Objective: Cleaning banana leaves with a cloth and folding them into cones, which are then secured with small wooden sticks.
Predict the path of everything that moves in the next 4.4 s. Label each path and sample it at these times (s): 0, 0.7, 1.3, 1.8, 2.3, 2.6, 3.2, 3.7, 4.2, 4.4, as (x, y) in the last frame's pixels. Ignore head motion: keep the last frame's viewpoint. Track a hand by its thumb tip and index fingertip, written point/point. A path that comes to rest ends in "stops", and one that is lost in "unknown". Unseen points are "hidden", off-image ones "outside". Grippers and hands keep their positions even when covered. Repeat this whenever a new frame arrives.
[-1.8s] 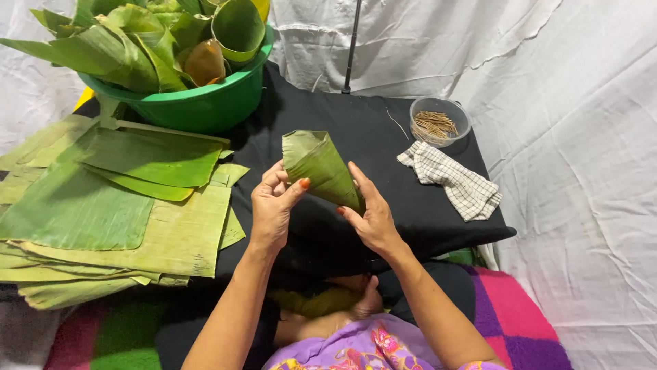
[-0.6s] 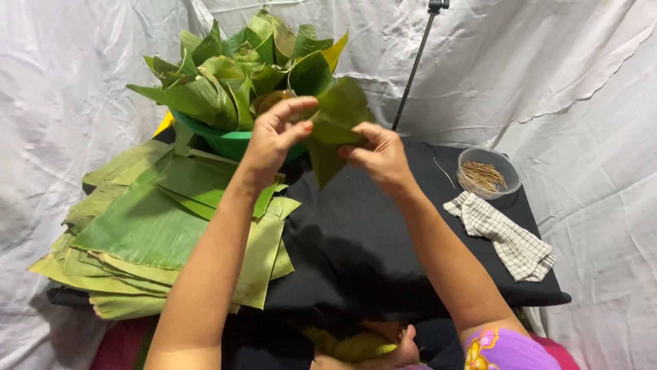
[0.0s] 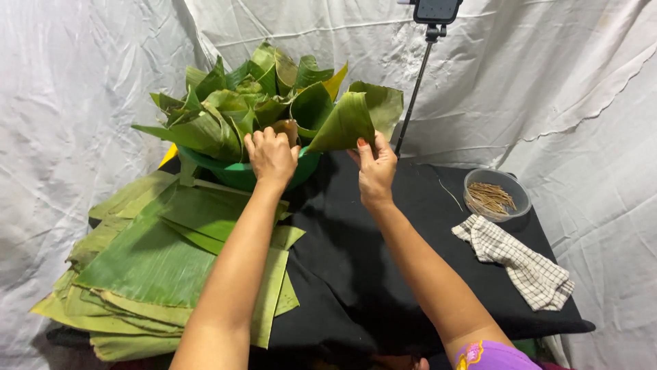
green banana leaf cone: (354, 120) (298, 117) (298, 124) stops
square green banana leaf: (149, 252) (149, 252) (149, 252) (149, 252) (153, 253) (168, 270) (249, 310) (228, 321) (212, 305) (187, 306)
left hand: (295, 150)/(282, 144) (267, 143)/(263, 142) (258, 177)/(251, 144) (229, 251)/(223, 233) (225, 291)/(191, 265) (220, 294)/(220, 298) (217, 325)/(175, 305) (175, 345)/(164, 330) (142, 345)/(121, 335) (124, 366)/(99, 363)
right hand: (360, 137)/(357, 128) (292, 148)/(291, 138) (297, 182)/(297, 148) (264, 279)/(254, 259) (257, 303)/(246, 287) (260, 298)/(252, 286) (316, 295)/(307, 283) (305, 285)/(294, 278) (283, 250)/(277, 243) (267, 244)/(258, 237)

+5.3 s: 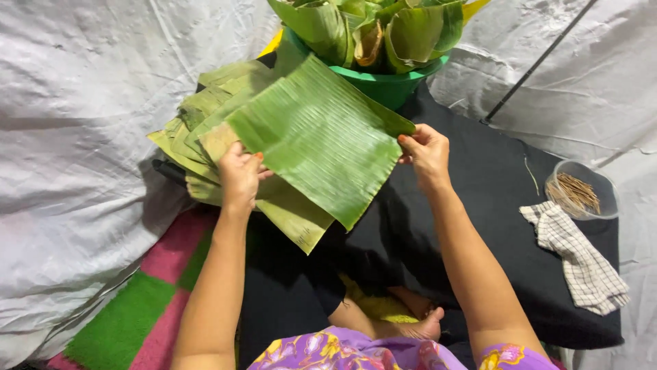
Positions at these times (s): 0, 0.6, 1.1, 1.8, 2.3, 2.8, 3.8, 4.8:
square green banana leaf: (320, 139) (406, 159) (458, 188) (458, 213) (460, 215) (459, 214) (453, 213) (440, 192)
white checkered cloth: (576, 255) (576, 255) (576, 255) (576, 255) (585, 263) (585, 202) (495, 233) (498, 210)
left hand: (258, 154)/(253, 144) (342, 160)/(342, 148) (393, 181)/(394, 172) (406, 195)/(413, 179) (402, 190)/(407, 182) (423, 219)/(430, 201) (424, 226)/(435, 218) (420, 184)/(416, 147)
right hand: (400, 137)/(402, 132) (483, 176)/(486, 175) (539, 215)/(543, 213) (524, 246)/(525, 239) (545, 237)/(547, 233) (561, 206)/(563, 183) (485, 232)/(474, 215) (468, 188)/(458, 174)

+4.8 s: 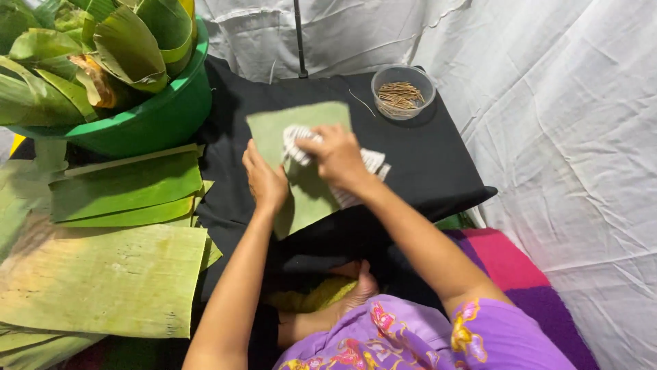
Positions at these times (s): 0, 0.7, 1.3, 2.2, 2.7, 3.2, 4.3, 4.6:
square green banana leaf: (303, 164) (297, 175) (299, 166) (325, 198) (325, 198) (320, 193) (302, 186) (302, 186)
white checkered cloth: (337, 162) (295, 138) (406, 142) (320, 134) (374, 165) (360, 160) (431, 163) (431, 163)
left hand: (281, 169)/(252, 141) (310, 192)/(283, 168) (314, 229)/(310, 190) (276, 190)/(271, 178) (270, 195)/(270, 183) (265, 184)/(271, 180) (183, 194)/(165, 174) (103, 265)/(64, 259)
right hand: (314, 151)/(297, 145) (277, 149)/(268, 138) (378, 133)/(376, 128) (340, 146)/(328, 122) (376, 166)/(367, 153) (364, 160)/(355, 147) (264, 206)/(259, 198) (203, 244)/(199, 212)

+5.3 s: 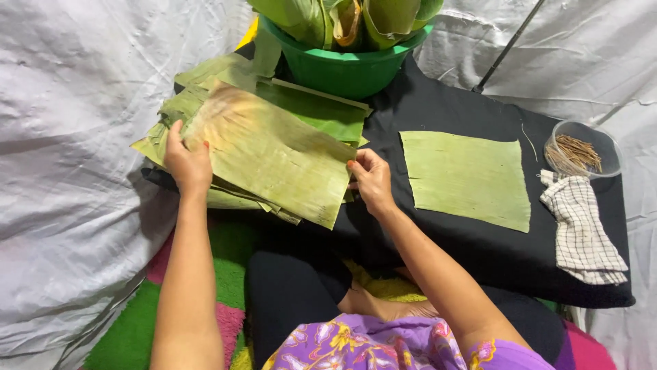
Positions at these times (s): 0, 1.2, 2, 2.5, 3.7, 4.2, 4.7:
banana leaf with yellow-brown patch: (272, 152) (467, 163) (469, 180) (468, 182) (461, 197) (483, 188) (476, 153)
white checkered cloth: (580, 226) (580, 226) (472, 168) (518, 198) (449, 197) (561, 227) (561, 227)
left hand: (201, 137)/(180, 119) (386, 157)/(382, 132) (414, 189)/(413, 164) (422, 204)/(414, 169) (399, 170)/(394, 171) (410, 165)/(412, 145) (413, 163)/(412, 146)
right hand: (350, 162)/(348, 157) (544, 170)/(550, 163) (465, 165)/(463, 146) (509, 196)/(497, 179) (429, 187)/(423, 179) (459, 232)/(470, 188) (508, 150)/(509, 150)

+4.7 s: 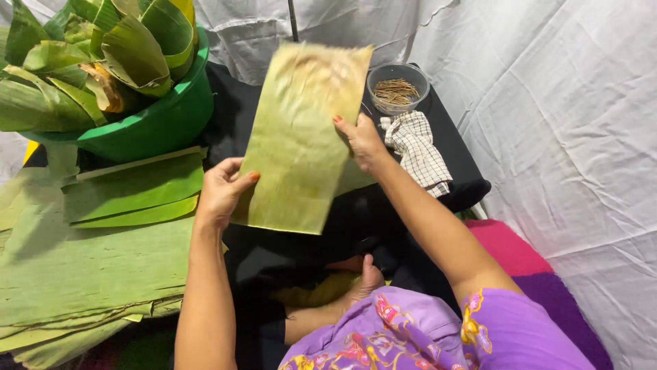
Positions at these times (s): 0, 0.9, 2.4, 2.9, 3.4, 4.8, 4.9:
square green banana leaf: (355, 175) (348, 158) (324, 155) (321, 158) (321, 155) (322, 165) (325, 166)
banana leaf with yellow-brown patch: (303, 139) (286, 176) (304, 221) (311, 222) (313, 220) (310, 212) (312, 213)
left hand: (260, 176)/(252, 161) (256, 197)/(254, 189) (279, 181)/(275, 165) (279, 178)/(277, 165) (273, 175)/(269, 159) (278, 176)/(296, 164) (280, 177)/(297, 164)
right hand: (335, 117)/(339, 115) (353, 152)/(364, 143) (301, 174)/(299, 151) (316, 151)/(312, 137) (348, 130)/(349, 124) (298, 116)/(312, 135) (306, 120)/(317, 127)

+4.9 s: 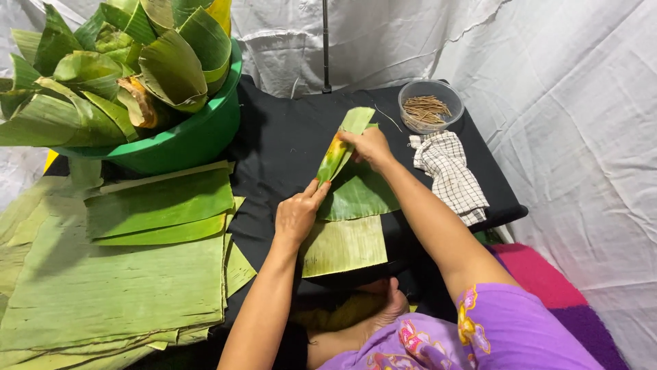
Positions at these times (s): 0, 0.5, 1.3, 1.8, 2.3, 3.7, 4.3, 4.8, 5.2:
square green banana leaf: (356, 185) (349, 187) (345, 193) (342, 188) (344, 191) (343, 196) (354, 211) (352, 205) (336, 205)
banana leaf with yellow-brown patch: (342, 234) (335, 235) (341, 244) (337, 232) (337, 219) (339, 226) (349, 183) (357, 177) (353, 187)
left hand: (311, 196)/(330, 183) (301, 194)/(307, 183) (300, 188)/(301, 180) (296, 184)/(303, 177) (292, 179)/(297, 169) (305, 187)/(309, 173) (309, 186)/(311, 183) (307, 185)/(306, 178) (304, 182)/(302, 175)
right hand: (339, 137)/(349, 143) (346, 146)/(349, 147) (317, 143)/(326, 150) (328, 149)/(328, 151) (339, 171)/(339, 160) (358, 173)/(357, 167) (377, 180)/(377, 165) (398, 172)/(400, 161) (406, 174)/(396, 158)

